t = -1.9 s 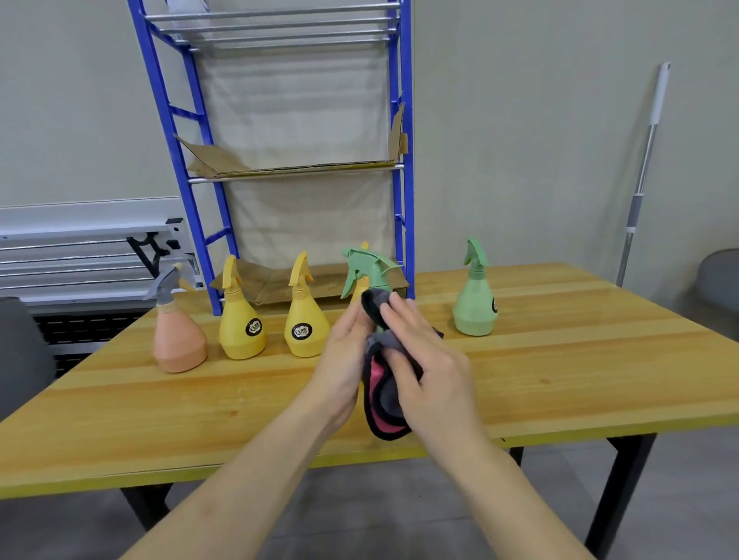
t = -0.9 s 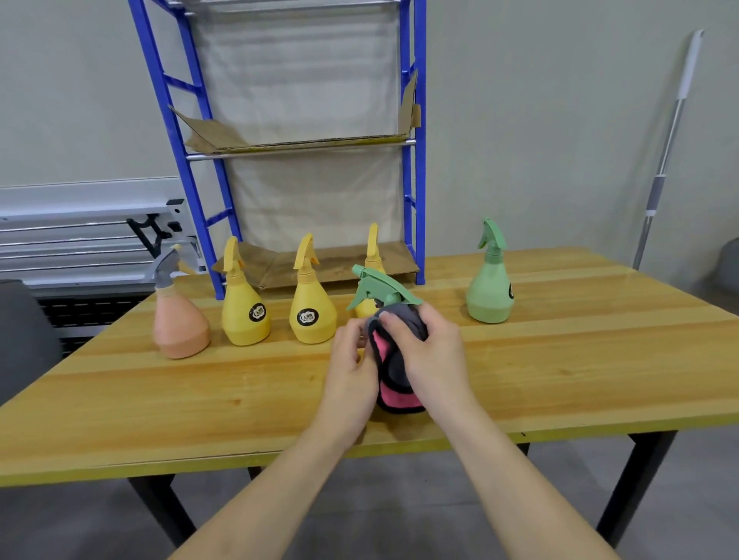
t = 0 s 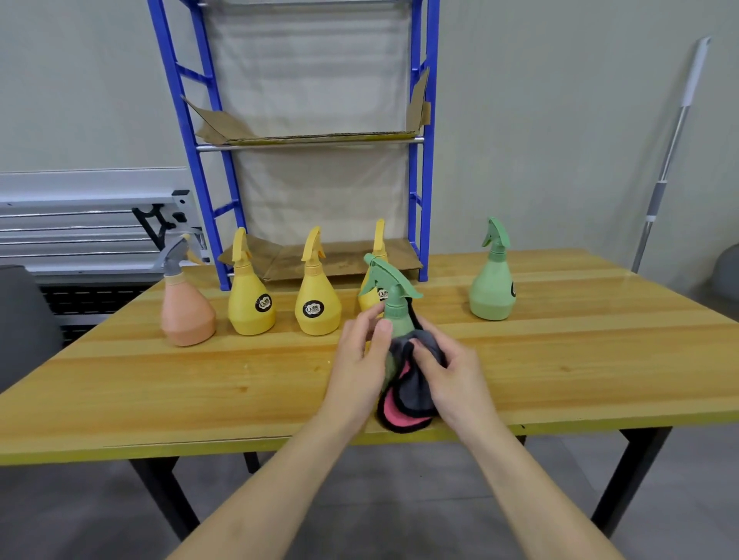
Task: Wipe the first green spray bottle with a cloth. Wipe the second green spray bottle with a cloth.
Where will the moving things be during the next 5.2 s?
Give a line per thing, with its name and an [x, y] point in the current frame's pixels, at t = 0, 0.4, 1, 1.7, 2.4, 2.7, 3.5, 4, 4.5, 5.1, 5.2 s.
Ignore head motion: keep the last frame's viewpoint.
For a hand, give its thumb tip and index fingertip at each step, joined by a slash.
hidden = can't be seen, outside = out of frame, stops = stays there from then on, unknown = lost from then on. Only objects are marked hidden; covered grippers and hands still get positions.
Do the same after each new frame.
green spray bottle: [397, 329] [392, 326] [397, 326] [444, 291] [453, 273] [449, 258] stops
green spray bottle: [493, 278] [493, 278] [493, 278] [493, 278] [493, 278] [493, 278] [499, 285] [450, 319] [400, 321] stops
gray and pink cloth: [408, 382] [414, 369] [422, 381] [504, 297] [512, 339] [535, 334] [569, 321] [511, 306] [452, 283] [426, 285] [425, 287]
left hand: [387, 320]/[389, 301] [390, 325]/[391, 302] [400, 336]/[380, 287] [447, 299]/[427, 272] [451, 278]/[433, 255] [493, 245]/[486, 237] [502, 242]/[496, 230] [444, 268]/[458, 251] [396, 260]/[410, 246] stops
right hand: [413, 345]/[411, 311] [406, 328]/[408, 299] [411, 368]/[412, 332] [504, 288]/[503, 271] [516, 339]/[511, 317] [538, 323]/[547, 314] [581, 299]/[579, 297] [524, 282]/[521, 278] [460, 271]/[471, 257] [412, 275]/[422, 267] [413, 280]/[422, 266]

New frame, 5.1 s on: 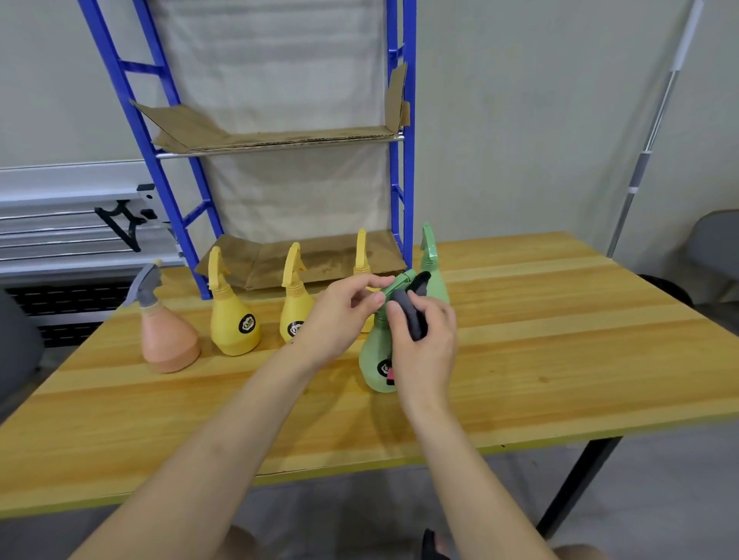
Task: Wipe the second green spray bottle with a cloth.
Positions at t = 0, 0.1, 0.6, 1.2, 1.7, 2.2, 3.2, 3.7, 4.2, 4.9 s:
gray and pink cloth: [409, 316] [408, 318] [422, 334] [409, 335] [414, 341] [404, 339] [408, 362] [414, 364] [410, 359] [449, 321]
left hand: [379, 293]/[392, 279] [380, 292]/[394, 278] [378, 294]/[392, 276] [373, 298]/[390, 274] [369, 302]/[389, 275] [365, 299]/[386, 273] [362, 299]/[386, 276] [364, 303]/[391, 278] [373, 301]/[392, 277] [385, 284]/[402, 271]
right hand: [395, 307]/[405, 296] [396, 312]/[404, 295] [422, 317]/[430, 294] [399, 322]/[399, 302] [406, 333]/[401, 312] [398, 330]/[394, 310] [405, 341]/[395, 325] [413, 339]/[409, 321] [413, 329]/[406, 310] [448, 302]/[449, 281]

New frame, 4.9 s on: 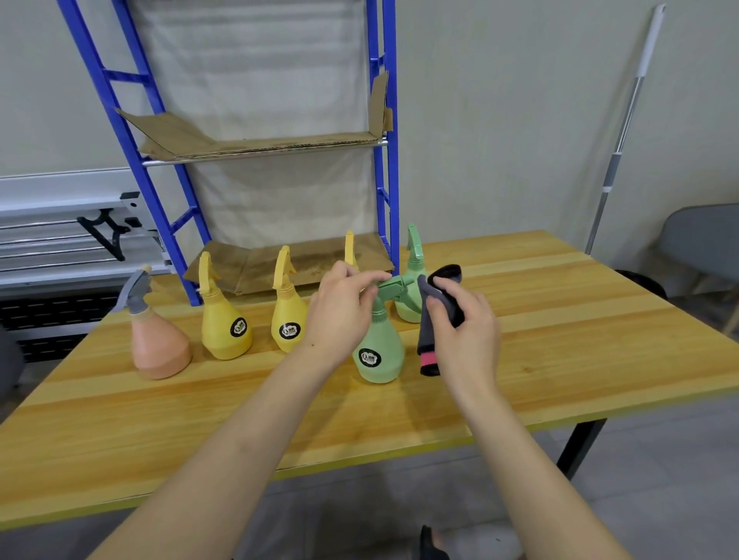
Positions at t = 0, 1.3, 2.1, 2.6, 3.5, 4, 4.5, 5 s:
green spray bottle: [379, 336] [364, 332] [372, 337] [375, 331] [375, 331] [374, 331] [370, 334] [367, 335]
gray and pink cloth: [436, 315] [398, 343] [391, 310] [403, 312] [402, 317] [403, 345] [400, 347] [388, 340]
left hand: [374, 283]/[390, 269] [364, 282]/[369, 275] [349, 292]/[364, 280] [355, 288]/[365, 277] [350, 285]/[361, 275] [341, 281]/[356, 273] [354, 292]/[362, 276] [354, 291]/[361, 276]
right hand: [434, 297]/[435, 277] [401, 322]/[396, 305] [384, 305]/[381, 287] [395, 310]/[390, 292] [396, 325]/[386, 312] [400, 332]/[395, 317] [398, 329]/[390, 314] [385, 325]/[382, 309]

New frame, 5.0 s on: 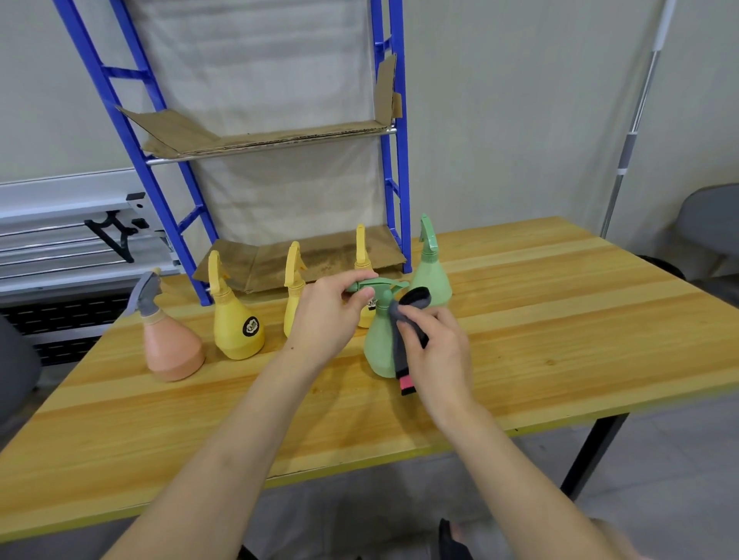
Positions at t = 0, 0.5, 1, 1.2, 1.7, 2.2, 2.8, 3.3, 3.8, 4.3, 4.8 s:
gray and pink cloth: [405, 336] [410, 321] [422, 351] [437, 358] [416, 338] [417, 352] [408, 348] [413, 365] [416, 371] [412, 364] [402, 352]
left hand: [369, 287]/[376, 271] [374, 291]/[382, 277] [369, 291]/[381, 279] [360, 291]/[337, 251] [380, 331]/[371, 308] [381, 328]/[368, 307] [381, 327]/[371, 307] [379, 327]/[368, 305] [377, 327]/[368, 305] [376, 330]/[367, 310] [376, 341]/[368, 315]
right hand: [402, 321]/[399, 305] [407, 323]/[399, 311] [417, 329]/[409, 309] [437, 333]/[430, 313] [416, 331]/[409, 302] [413, 330]/[410, 321] [406, 333]/[406, 304] [416, 350]/[403, 322] [421, 356]/[404, 338] [414, 340]/[402, 328] [402, 328]/[391, 310]

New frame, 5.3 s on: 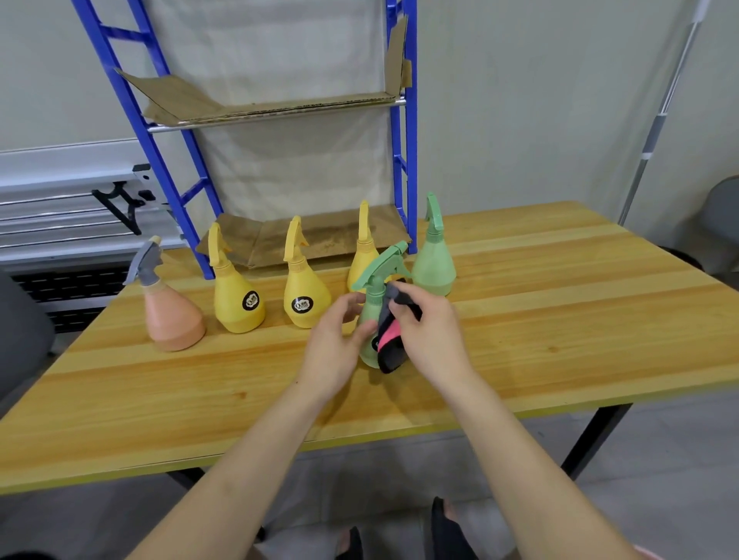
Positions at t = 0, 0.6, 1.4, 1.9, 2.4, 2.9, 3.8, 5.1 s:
gray and pink cloth: [394, 328] [399, 332] [403, 333] [400, 325] [408, 351] [409, 348] [413, 354] [399, 340]
left hand: [373, 320]/[365, 296] [373, 322]/[365, 299] [367, 326]/[362, 298] [376, 327]/[367, 297] [364, 324]/[356, 306] [369, 330]/[363, 301] [381, 305]/[367, 285] [350, 262]/[361, 269]
right hand: [398, 304]/[389, 283] [399, 314]/[392, 291] [402, 306]/[390, 286] [399, 299]/[387, 279] [409, 326]/[396, 311] [411, 325]/[397, 306] [411, 351]/[406, 315] [406, 353]/[396, 305]

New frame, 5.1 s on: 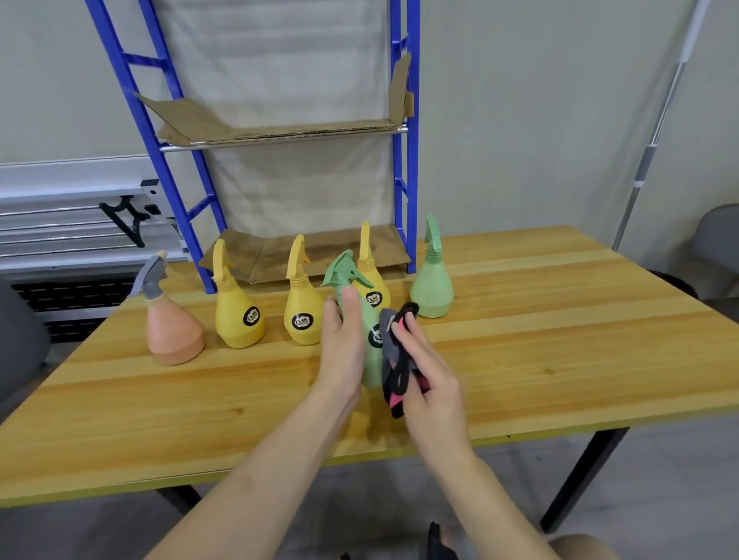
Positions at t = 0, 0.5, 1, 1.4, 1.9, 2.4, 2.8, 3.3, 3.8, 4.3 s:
green spray bottle: [367, 327] [369, 315] [371, 311] [378, 319] [368, 313] [375, 306] [390, 316] [377, 306] [385, 298] [387, 298]
gray and pink cloth: [398, 359] [406, 369] [396, 348] [404, 355] [412, 353] [399, 346] [417, 348] [420, 345] [426, 348] [415, 335]
left hand: [352, 281]/[362, 288] [359, 276]/[363, 285] [353, 277]/[371, 304] [368, 291]/[378, 292] [357, 283]/[361, 285] [361, 272]/[383, 280] [394, 283]/[391, 270] [381, 280]/[376, 270] [373, 265]/[382, 260] [386, 266]/[389, 272]
right hand: [405, 371]/[396, 324] [409, 344]/[403, 331] [400, 373]/[386, 321] [399, 351]/[404, 311] [413, 336]/[405, 321] [396, 363]/[399, 314] [412, 340]/[421, 304] [420, 328]/[419, 302] [423, 335]/[430, 303] [421, 368]/[408, 311]

